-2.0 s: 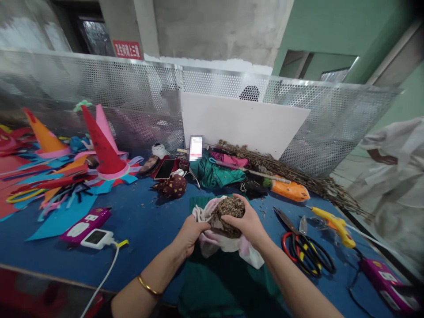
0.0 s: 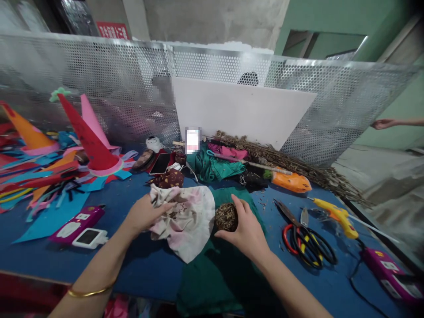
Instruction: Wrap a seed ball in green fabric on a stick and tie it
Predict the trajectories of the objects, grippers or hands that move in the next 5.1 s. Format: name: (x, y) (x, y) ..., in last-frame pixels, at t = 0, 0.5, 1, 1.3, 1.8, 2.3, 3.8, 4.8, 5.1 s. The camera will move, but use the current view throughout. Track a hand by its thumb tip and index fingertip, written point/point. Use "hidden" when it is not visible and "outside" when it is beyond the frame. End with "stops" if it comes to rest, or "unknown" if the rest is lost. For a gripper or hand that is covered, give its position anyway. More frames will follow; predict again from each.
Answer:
brown seed ball: (227, 219) (230, 221) (230, 221) (230, 221) (230, 221) (230, 221) (235, 223) (234, 221) (235, 218)
white and pink cloth: (185, 218) (190, 218) (179, 213) (178, 179) (186, 174) (187, 180) stops
dark green fabric sheet: (227, 256) (227, 256) (227, 256) (227, 256) (227, 256) (227, 256) (239, 253) (236, 250) (236, 248)
left hand: (174, 204)/(167, 198) (189, 214)/(191, 210) (173, 195)/(174, 197) (170, 165)/(169, 166) (193, 179)/(193, 179) (204, 199)/(206, 199) (241, 218)/(248, 207) (242, 222)/(246, 203) (242, 228)/(236, 194)
right hand: (219, 231)/(232, 195) (252, 215)/(251, 201) (254, 217)/(250, 210) (253, 218)/(249, 211) (251, 219)/(247, 212) (269, 229)/(269, 226) (266, 227)/(262, 227) (278, 244)/(274, 242) (272, 234)/(274, 230)

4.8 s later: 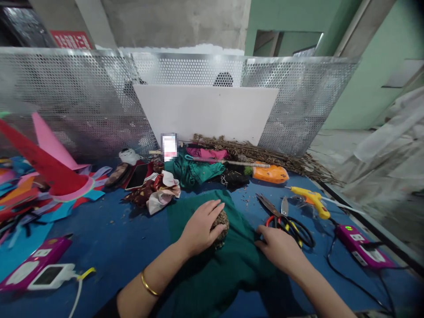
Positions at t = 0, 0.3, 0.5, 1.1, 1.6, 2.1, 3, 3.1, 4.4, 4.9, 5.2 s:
stick with pink wrapping and blue loop: (227, 162) (227, 162) (227, 162) (227, 162) (225, 163) (226, 162) (312, 127) (307, 172) (278, 131) (252, 122) (257, 123)
left hand: (223, 226)/(226, 206) (222, 232)/(214, 198) (213, 228)/(210, 207) (210, 228)/(210, 221) (176, 204)/(179, 201) (192, 251)/(187, 260) (216, 237)/(214, 223) stops
right hand: (262, 241)/(259, 238) (254, 232)/(257, 227) (240, 232)/(232, 219) (236, 199)/(227, 193) (250, 168)/(249, 165) (252, 168)/(249, 167) (262, 176)/(261, 174) (255, 187)/(253, 184) (221, 210)/(216, 210) (217, 211)/(211, 210) (216, 213)/(212, 213)

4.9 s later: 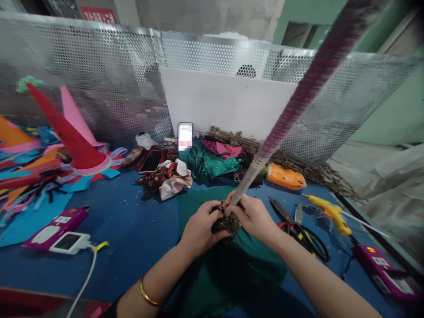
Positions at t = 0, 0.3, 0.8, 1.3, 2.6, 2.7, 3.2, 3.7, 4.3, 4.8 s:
stick with pink wrapping and blue loop: (288, 117) (294, 119) (324, 162) (323, 155) (322, 167) (323, 168) (303, 132) (261, 124) (257, 128) (244, 128)
right hand: (232, 207)/(226, 204) (231, 209)/(227, 208) (235, 214)/(231, 216) (238, 210)/(235, 211) (244, 209)/(240, 210) (243, 209)/(239, 209) (231, 210)/(227, 209) (226, 213)/(221, 210) (222, 182)/(229, 195) (216, 185)/(225, 198)

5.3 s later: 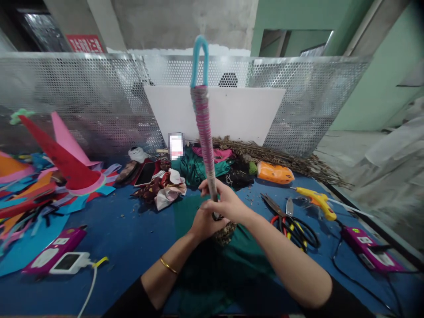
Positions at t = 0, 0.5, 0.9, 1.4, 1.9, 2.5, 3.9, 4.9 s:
dark green fabric sheet: (220, 256) (220, 256) (220, 256) (220, 256) (220, 256) (220, 256) (217, 251) (212, 240)
stick with pink wrapping and blue loop: (205, 137) (200, 137) (187, 138) (214, 139) (209, 138) (220, 139) (217, 137) (189, 135)
left hand: (226, 218)/(224, 211) (227, 218)/(227, 211) (221, 209)/(229, 198) (224, 212)/(229, 202) (223, 209)/(226, 209) (226, 209)/(231, 207) (223, 210)/(227, 208) (223, 211)/(225, 211)
right hand: (203, 201)/(204, 190) (231, 219)/(226, 205) (230, 223)/(223, 206) (200, 179)/(203, 190) (216, 188)/(215, 183) (242, 206)/(243, 207) (226, 211)/(227, 207) (227, 205)/(229, 214)

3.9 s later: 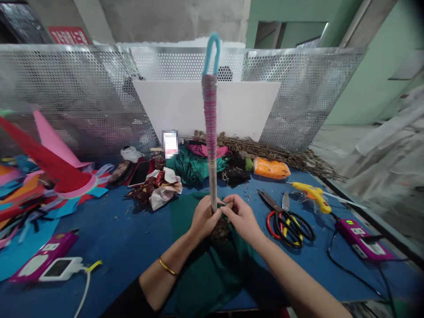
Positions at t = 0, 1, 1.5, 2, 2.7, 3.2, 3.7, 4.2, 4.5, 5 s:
dark green fabric sheet: (213, 251) (207, 241) (207, 241) (206, 243) (207, 243) (206, 248) (205, 250) (203, 239) stops
stick with pink wrapping and blue loop: (211, 134) (181, 133) (188, 134) (203, 129) (219, 126) (208, 126) (239, 127) (280, 130) (254, 127) (315, 163)
left hand: (219, 209)/(223, 207) (219, 210)/(221, 210) (221, 210)/(219, 210) (223, 211)/(225, 212) (223, 212)/(228, 196) (221, 211)/(223, 192) (225, 213)/(230, 202) (215, 204)/(227, 199) (218, 204)/(223, 205) (221, 208)/(226, 208)
right hand: (222, 210)/(224, 206) (223, 204)/(225, 213) (233, 221)/(231, 202) (216, 221)/(216, 204) (222, 211)/(217, 204) (227, 212)/(224, 198) (220, 218)/(217, 204) (223, 219)/(216, 204) (222, 221)/(213, 199) (217, 219)/(211, 200)

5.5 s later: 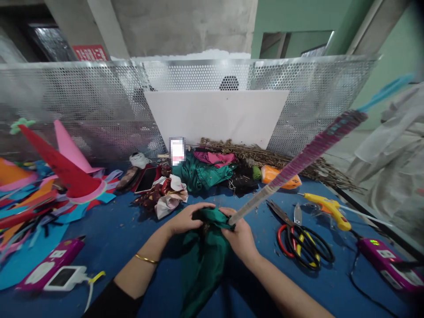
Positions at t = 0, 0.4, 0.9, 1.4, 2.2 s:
dark green fabric sheet: (206, 247) (205, 247) (204, 248) (204, 249) (205, 256)
stick with pink wrapping and blue loop: (310, 153) (306, 150) (300, 148) (314, 160) (309, 157)
left hand: (202, 222)/(216, 207) (204, 204)/(209, 208) (215, 207)/(220, 208) (195, 217)/(212, 199) (211, 221)/(218, 218)

